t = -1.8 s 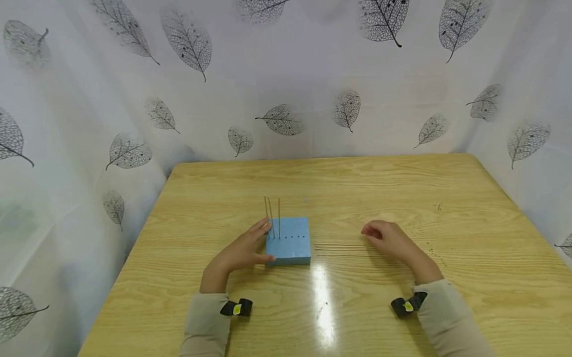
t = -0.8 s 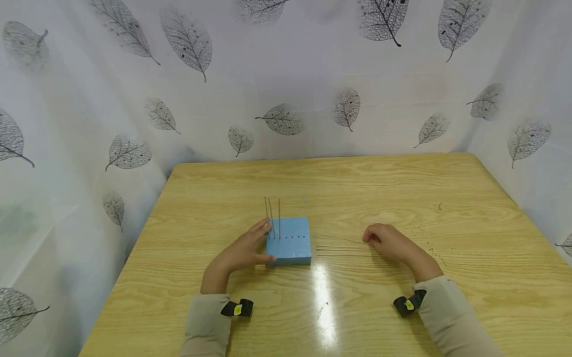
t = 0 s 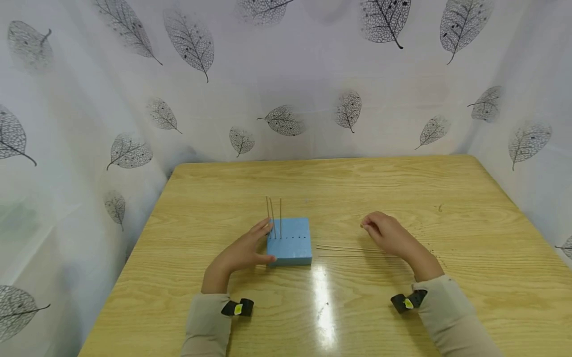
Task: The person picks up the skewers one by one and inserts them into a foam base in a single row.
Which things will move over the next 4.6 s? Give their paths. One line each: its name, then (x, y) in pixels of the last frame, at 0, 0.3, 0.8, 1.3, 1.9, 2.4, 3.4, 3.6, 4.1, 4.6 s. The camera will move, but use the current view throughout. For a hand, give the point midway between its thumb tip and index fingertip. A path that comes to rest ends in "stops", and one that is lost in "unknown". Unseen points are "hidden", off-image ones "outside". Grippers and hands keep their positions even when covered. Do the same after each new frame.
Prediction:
thin wooden skewer: (356, 220) (356, 211) (348, 205) (326, 204) (302, 208) (293, 210) (285, 218) stops
right hand: (363, 228) (357, 226) (340, 222) (318, 222) (295, 225) (287, 226) (284, 234) (283, 234) (285, 234) (300, 231)

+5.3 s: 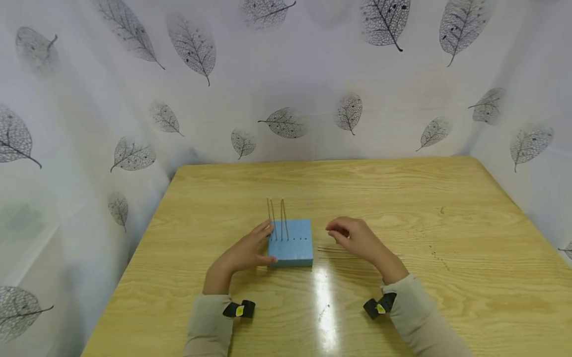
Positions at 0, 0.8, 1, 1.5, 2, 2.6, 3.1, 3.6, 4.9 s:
thin wooden skewer: (345, 249) (345, 249) (345, 249) (345, 249) (362, 248) (361, 246) (362, 231) (363, 215) (330, 209)
right hand: (328, 233) (358, 235) (361, 237) (370, 242) (369, 248) (368, 248) (368, 240) (362, 230) (328, 221)

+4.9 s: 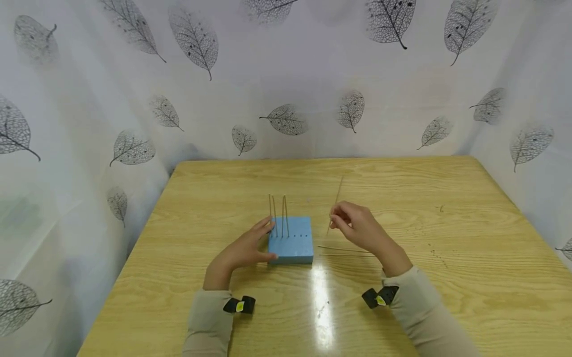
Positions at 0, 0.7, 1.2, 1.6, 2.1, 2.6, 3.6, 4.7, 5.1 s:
thin wooden skewer: (335, 206) (316, 203) (304, 207) (300, 209) (297, 215) stops
right hand: (330, 219) (312, 220) (299, 222) (295, 223) (294, 228) (293, 230) (313, 233) (355, 234) (367, 234)

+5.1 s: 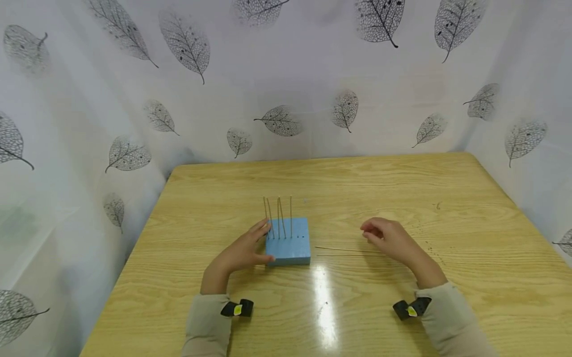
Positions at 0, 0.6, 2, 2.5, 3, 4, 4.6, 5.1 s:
thin wooden skewer: (357, 250) (357, 250) hidden (356, 209) (352, 212) (308, 207) (301, 211) (297, 217)
right hand: (363, 233) (369, 244) (365, 235) (358, 224) (344, 226) (301, 224) (296, 227) (295, 234)

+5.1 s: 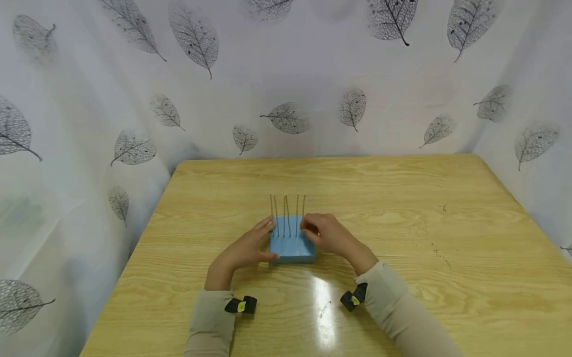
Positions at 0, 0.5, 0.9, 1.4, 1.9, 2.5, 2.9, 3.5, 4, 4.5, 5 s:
thin wooden skewer: (335, 255) (335, 255) (335, 255) (335, 255) (335, 255) (335, 255) (335, 255) (335, 255) (368, 257) (368, 253) (367, 235)
right hand: (301, 232) (301, 232) (305, 232) (325, 236) (345, 235) (365, 236) (371, 239) (371, 248) (369, 253) (369, 252) (372, 239)

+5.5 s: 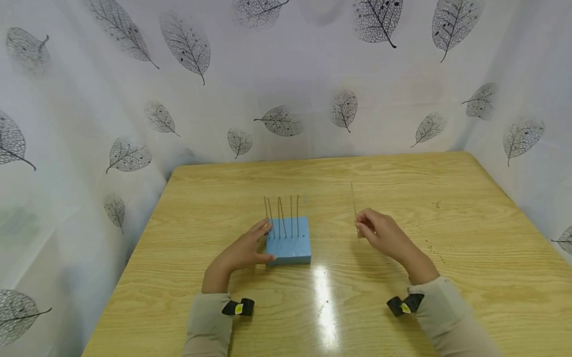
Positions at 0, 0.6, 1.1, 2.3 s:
thin wooden skewer: (355, 210) (340, 206) (318, 206) (306, 214)
right hand: (356, 226) (333, 219) (312, 219) (303, 229)

